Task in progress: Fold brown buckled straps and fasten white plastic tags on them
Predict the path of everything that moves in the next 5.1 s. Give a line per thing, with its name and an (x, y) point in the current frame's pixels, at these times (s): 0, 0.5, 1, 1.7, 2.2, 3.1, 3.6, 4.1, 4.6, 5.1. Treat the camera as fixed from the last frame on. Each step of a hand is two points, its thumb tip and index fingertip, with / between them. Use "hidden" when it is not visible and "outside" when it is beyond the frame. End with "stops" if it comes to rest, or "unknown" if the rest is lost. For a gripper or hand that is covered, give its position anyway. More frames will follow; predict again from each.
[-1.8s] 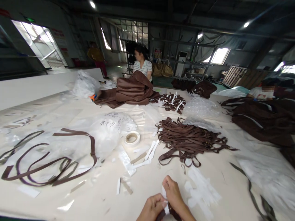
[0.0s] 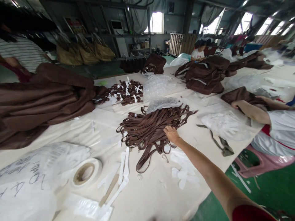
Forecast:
brown buckled strap: hidden hidden (178, 126) (164, 95) (149, 113) (87, 155) (162, 191) (164, 200) (166, 204) (163, 203)
right hand: (167, 133)/(163, 132) (183, 128)/(179, 126) (180, 129)/(178, 128) (168, 98)/(172, 95) (141, 88)/(146, 91) unknown

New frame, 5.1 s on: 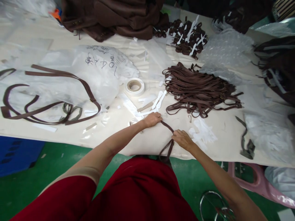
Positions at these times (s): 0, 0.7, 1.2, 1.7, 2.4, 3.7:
brown buckled strap: (171, 136) (167, 130) (167, 130) (172, 118) (182, 116) (205, 126)
white plastic tag: hidden hidden hidden hidden (227, 121) (208, 134)
left hand: (160, 121)/(160, 122) (163, 130)/(163, 125) (164, 130)/(166, 126) (169, 122)/(166, 125) (185, 122)/(179, 123) (197, 127)/(197, 124)
right hand: (174, 138)/(173, 140) (173, 134)/(170, 135) (172, 133)/(170, 133) (199, 139)/(196, 135) (227, 120)/(223, 122) (207, 135)/(203, 135)

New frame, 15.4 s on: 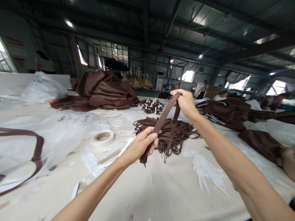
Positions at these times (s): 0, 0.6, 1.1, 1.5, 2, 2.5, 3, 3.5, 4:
brown buckled strap: (169, 108) (167, 109) (169, 180) (160, 186) (162, 193) (168, 196) (172, 202) (163, 194) (150, 190)
left hand: (159, 133)/(160, 135) (159, 153)/(162, 159) (142, 184)/(141, 189) (142, 191)/(145, 182) (138, 193)/(139, 188) (140, 186)/(137, 189) (143, 177)/(145, 177) (144, 179)/(146, 179) (144, 183)/(147, 184)
right hand: (175, 95)/(170, 94) (164, 83)/(161, 88) (196, 182)/(193, 179) (173, 182)/(168, 177) (169, 188)/(169, 192) (172, 191)/(171, 191) (175, 201)/(164, 201) (167, 197)/(170, 200) (164, 185)/(163, 189)

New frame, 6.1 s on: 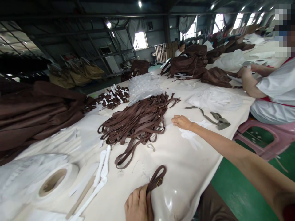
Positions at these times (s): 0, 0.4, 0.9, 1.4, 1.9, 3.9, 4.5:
brown buckled strap: (154, 184) (141, 176) (151, 179) (158, 174) (161, 176) (168, 185) (96, 84)
white plastic tag: hidden (168, 127) (147, 179) (163, 188) (157, 188) (161, 177) (100, 84)
left hand: (144, 195)/(148, 186) (138, 191)/(141, 187) (149, 195)/(147, 189) (155, 187)/(155, 186) (155, 189)/(154, 180) (160, 197)/(169, 191) (152, 192)/(154, 185)
right hand: (174, 124)/(174, 126) (168, 128)/(170, 128) (149, 185)/(151, 183) (161, 193)/(165, 194) (160, 197)/(161, 194) (154, 164)/(156, 168) (135, 98)/(135, 100)

